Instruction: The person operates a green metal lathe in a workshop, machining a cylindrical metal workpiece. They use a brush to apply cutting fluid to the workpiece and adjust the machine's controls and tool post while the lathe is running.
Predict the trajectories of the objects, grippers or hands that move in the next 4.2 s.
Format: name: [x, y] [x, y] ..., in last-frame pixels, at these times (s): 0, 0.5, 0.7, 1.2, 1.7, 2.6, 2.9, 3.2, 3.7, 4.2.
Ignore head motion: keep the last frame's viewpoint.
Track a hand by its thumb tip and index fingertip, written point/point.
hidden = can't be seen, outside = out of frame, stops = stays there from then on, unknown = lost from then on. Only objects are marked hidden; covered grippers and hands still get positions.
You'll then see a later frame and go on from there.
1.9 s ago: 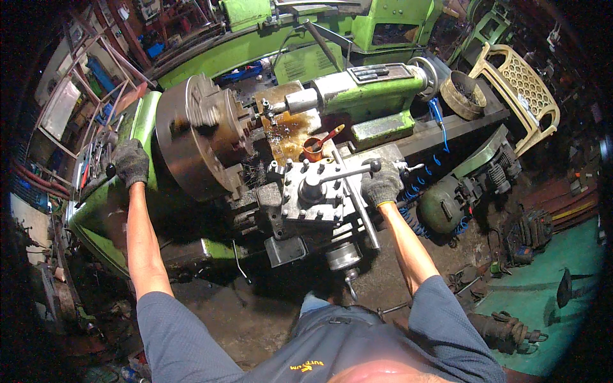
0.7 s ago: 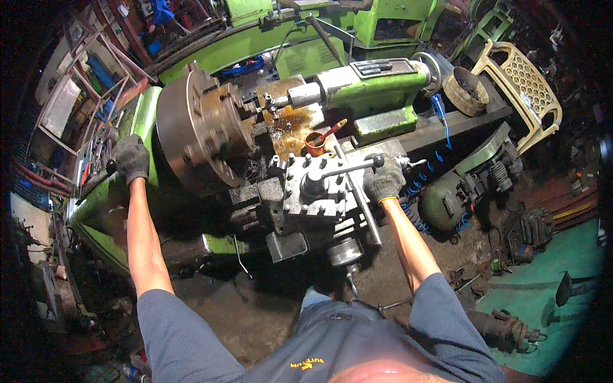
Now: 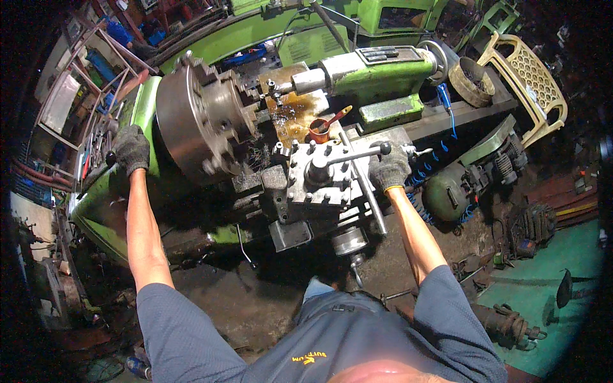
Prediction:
left hand: [138, 132]/[138, 134] [137, 132]/[137, 133] [138, 130]/[138, 132] [138, 133]/[138, 134] [139, 132]/[139, 134] [380, 149]/[378, 131] [402, 153]/[386, 153] [393, 145]/[379, 147] [380, 143]/[368, 153] [379, 144]/[367, 156]
right hand: [374, 155]/[377, 149] [375, 153]/[380, 148] [375, 154]/[380, 148] [374, 155]/[380, 149] [377, 154]/[380, 148] [374, 154]/[377, 148] [373, 151]/[379, 151] [370, 153]/[374, 151] [398, 144]/[395, 138] [446, 63]/[455, 59]

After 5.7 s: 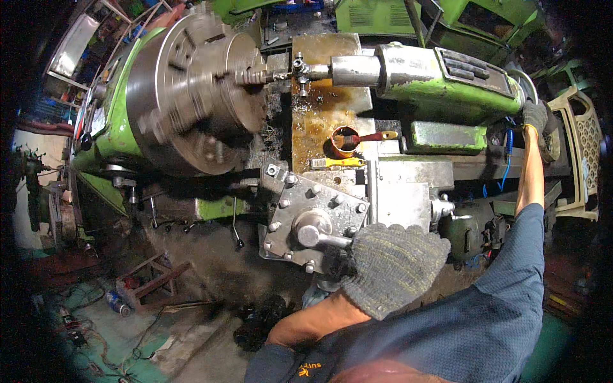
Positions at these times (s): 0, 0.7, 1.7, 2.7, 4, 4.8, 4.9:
left hand: [432, 256]/[430, 249] [413, 269]/[419, 255] [419, 269]/[419, 256] [416, 270]/[418, 256] [420, 263]/[419, 256] [419, 269]/[418, 259] [417, 272]/[422, 257]

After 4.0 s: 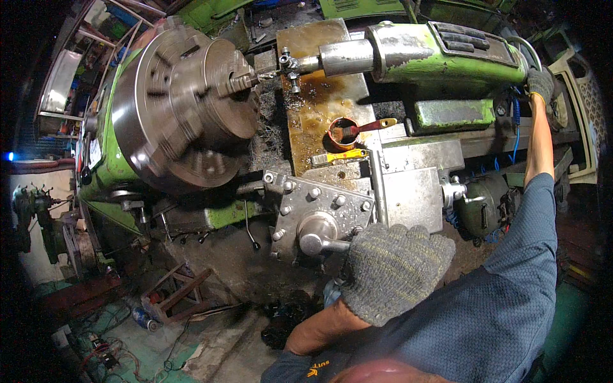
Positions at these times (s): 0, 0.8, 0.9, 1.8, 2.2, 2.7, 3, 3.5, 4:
metal tailstock handwheel: [524, 63] [526, 63] [526, 63] [525, 61] [529, 62] [533, 64] [533, 64] [533, 73] [533, 73]
thin bent spindle control lever: [248, 226] [248, 226] [248, 226] [248, 226] [248, 226] [248, 226] [248, 226] [248, 226] [262, 216]
left hand: [434, 260]/[433, 252] [433, 266]/[433, 255] [432, 269]/[437, 253] [427, 243]/[420, 238] [428, 241]/[420, 236] [431, 244]/[423, 241] [433, 238]/[424, 234] [244, 238]/[239, 231] [272, 229]/[272, 230]
right hand: [532, 65]/[537, 68] [534, 67]/[538, 68] [534, 67]/[538, 69] [531, 60]/[535, 59] [531, 58]/[534, 60] [538, 64]/[542, 64] [532, 59]/[543, 57] [445, 185]/[452, 164] [424, 186]/[431, 170]

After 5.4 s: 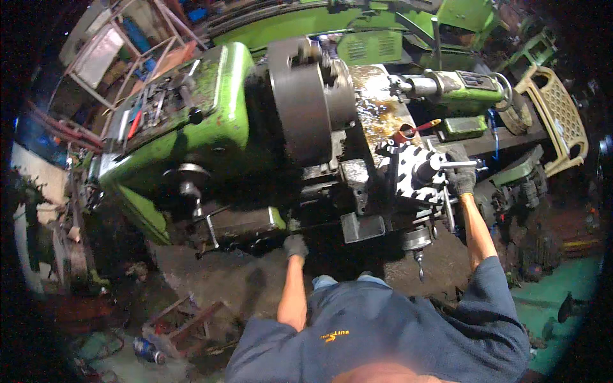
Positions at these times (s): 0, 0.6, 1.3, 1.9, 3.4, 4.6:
gear lever with black ball knob: [194, 115] [194, 115] [194, 115] [164, 126] [159, 140] [159, 140]
thin bent spindle control lever: [290, 224] [290, 231] [301, 233] [301, 233] hidden hidden
large round lathe chuck: [308, 101] [308, 101] [308, 101] [308, 101] [303, 93] [303, 81]
left hand: [302, 233]/[303, 238] [302, 247]/[302, 250] [246, 169]/[245, 165] [170, 131]/[166, 126] [326, 131]/[289, 112] [338, 138]/[289, 108]
right hand: [449, 166]/[451, 154] [448, 166]/[450, 157] [448, 165]/[450, 156] [449, 166]/[449, 156] [448, 165]/[450, 158] [470, 193]/[471, 187]

